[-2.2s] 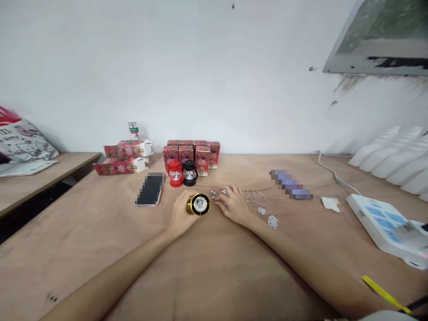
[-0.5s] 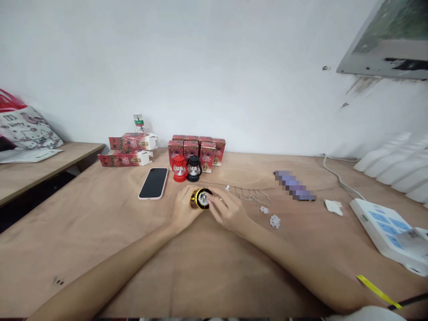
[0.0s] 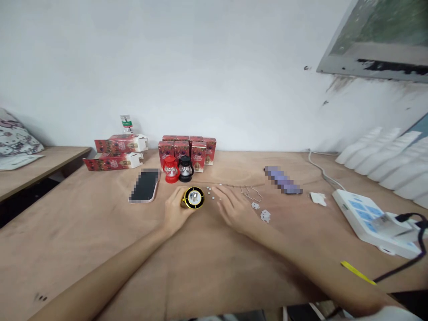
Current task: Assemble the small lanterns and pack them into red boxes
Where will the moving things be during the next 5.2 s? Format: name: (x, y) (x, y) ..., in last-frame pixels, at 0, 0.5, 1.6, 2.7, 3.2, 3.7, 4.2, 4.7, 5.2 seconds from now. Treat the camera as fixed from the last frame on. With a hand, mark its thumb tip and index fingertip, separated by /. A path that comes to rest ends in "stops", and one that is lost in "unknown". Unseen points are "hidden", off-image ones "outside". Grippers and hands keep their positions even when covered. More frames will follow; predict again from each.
gold mini lantern: (193, 198) (194, 200) (199, 207) (202, 211) stops
white battery cover: (255, 205) (253, 207) (204, 208) (205, 210) stops
left hand: (198, 201)/(193, 192) (197, 204)/(193, 191) (201, 207)/(201, 198) (205, 212)/(204, 202) (205, 212)/(203, 204) (207, 215)/(204, 204) (207, 214)/(203, 203) (207, 213)/(203, 203) (202, 210)/(203, 203)
right hand: (222, 202)/(211, 190) (258, 208)/(250, 214) (208, 213)/(202, 214) (211, 218)/(204, 216) (216, 224)/(205, 220) (212, 216)/(210, 212) (209, 217)/(207, 223) (209, 212)/(211, 210) (204, 226)/(207, 210)

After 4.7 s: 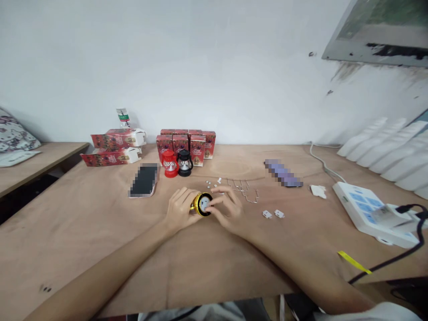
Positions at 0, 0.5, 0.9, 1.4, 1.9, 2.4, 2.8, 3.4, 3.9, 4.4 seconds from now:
gold mini lantern: (201, 203) (202, 205) (201, 205) (201, 204) (202, 203) (201, 201) (200, 202) (201, 204) (194, 196) (190, 191)
white battery cover: (205, 204) (207, 206) (207, 206) (205, 204) (206, 204) (205, 201) (204, 202) (205, 205) (196, 195) (187, 188)
small white plastic tab: (221, 193) (221, 193) (221, 193) (221, 193) (221, 193) (218, 196) (211, 200) (213, 201) hidden hidden
left hand: (206, 207)/(202, 197) (201, 204)/(202, 197) (199, 206)/(201, 197) (197, 203)/(200, 195) (196, 203)/(201, 196) (195, 201)/(198, 194) (197, 201)/(199, 195) (198, 202)/(201, 195) (198, 198)/(195, 188) (195, 195)/(188, 181)
right hand: (208, 206)/(210, 203) (203, 219)/(206, 204) (202, 216)/(205, 206) (225, 188)/(221, 190) (222, 192)/(224, 193) (219, 194)/(219, 197) (213, 201)/(209, 203) (212, 200)/(208, 204) (229, 185)/(237, 177) (235, 182)/(238, 169)

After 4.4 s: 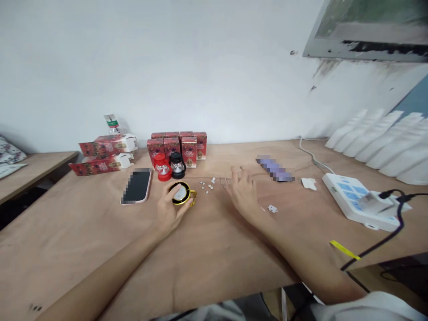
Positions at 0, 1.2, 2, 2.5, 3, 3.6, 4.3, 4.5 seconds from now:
gold mini lantern: (182, 194) (173, 187) (181, 190) (189, 196) (191, 198) (191, 197) stops
wire lantern handle: hidden (198, 212) (206, 205) (207, 198) stops
left hand: (188, 198)/(179, 185) (166, 182)/(166, 181) (177, 184)/(173, 185) (185, 190)/(178, 192) (188, 191)/(181, 193) (186, 190)/(184, 190) (181, 188)/(186, 188) (180, 188)/(184, 188)
right hand: (228, 182)/(230, 169) (201, 214)/(191, 207) (205, 222)/(199, 203) (205, 206)/(203, 189) (204, 208)/(202, 189) (204, 209)/(202, 188) (203, 211)/(202, 190) (204, 214)/(201, 191)

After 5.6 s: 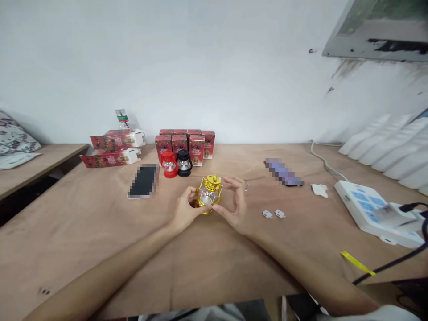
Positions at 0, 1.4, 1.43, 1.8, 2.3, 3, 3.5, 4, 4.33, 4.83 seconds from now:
gold mini lantern: (209, 194) (224, 192) stops
red cardboard lantern box: (118, 139) (117, 142) (117, 142) (116, 145) (121, 123) (193, 136) (192, 146) (192, 147) (204, 148) (198, 149)
left hand: (214, 208)/(200, 197) (136, 145)/(131, 130) (135, 144)/(132, 131) (136, 146)/(131, 130) (139, 129)/(127, 116) (201, 144)/(193, 128) (186, 130)/(181, 127) (191, 137)/(189, 124) (223, 167)/(212, 135) (209, 155)/(204, 141)
right hand: (211, 206)/(221, 181) (218, 207)/(221, 196) (218, 207)/(220, 196) (218, 208)/(218, 198) (218, 192)/(219, 181) (202, 138)/(204, 136) (203, 147)/(199, 141) (202, 146)/(199, 143) (216, 137)/(207, 135) (213, 139)/(204, 138)

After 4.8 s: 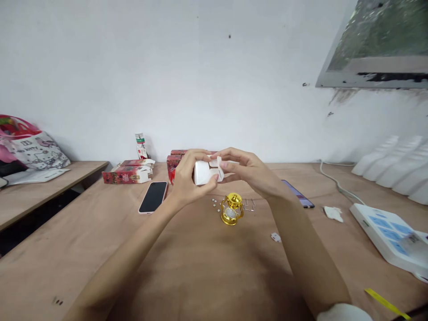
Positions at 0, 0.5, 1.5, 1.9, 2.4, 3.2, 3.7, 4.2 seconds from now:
gold mini lantern: (231, 209) (231, 209) (232, 209) (232, 209) (251, 183) (221, 201) (222, 209) (219, 210)
red cardboard lantern box: (207, 171) (210, 173) (189, 174) (201, 204) (215, 210) (222, 217) (221, 220) (218, 220)
left hand: (216, 174)/(212, 163) (225, 184)/(214, 163) (195, 160)/(188, 145) (207, 206)/(194, 188) (218, 224)/(208, 200) (221, 234)/(199, 197) (216, 233)/(217, 206) (217, 232)/(204, 198)
right hand: (219, 162)/(211, 160) (217, 171)/(216, 157) (192, 205)/(181, 206) (227, 212)/(230, 191) (260, 179)/(263, 149) (223, 210)/(221, 198) (228, 192)/(218, 176) (217, 204)/(202, 199)

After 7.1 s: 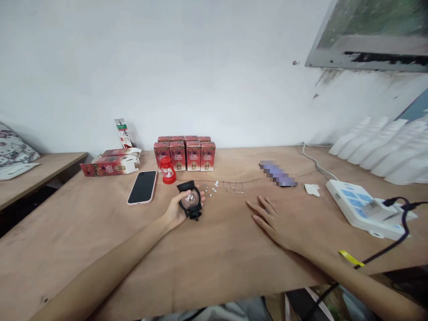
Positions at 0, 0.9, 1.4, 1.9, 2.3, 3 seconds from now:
black mini lantern: (191, 201) (188, 200) (189, 201) (181, 195) (191, 195) (196, 196)
left hand: (191, 191)/(199, 186) (189, 190)/(195, 189) (188, 190)/(196, 188) (186, 188)/(188, 186) (200, 202)/(195, 187) (199, 208)/(197, 186)
right hand: (254, 218)/(247, 204) (223, 193)/(217, 193) unknown

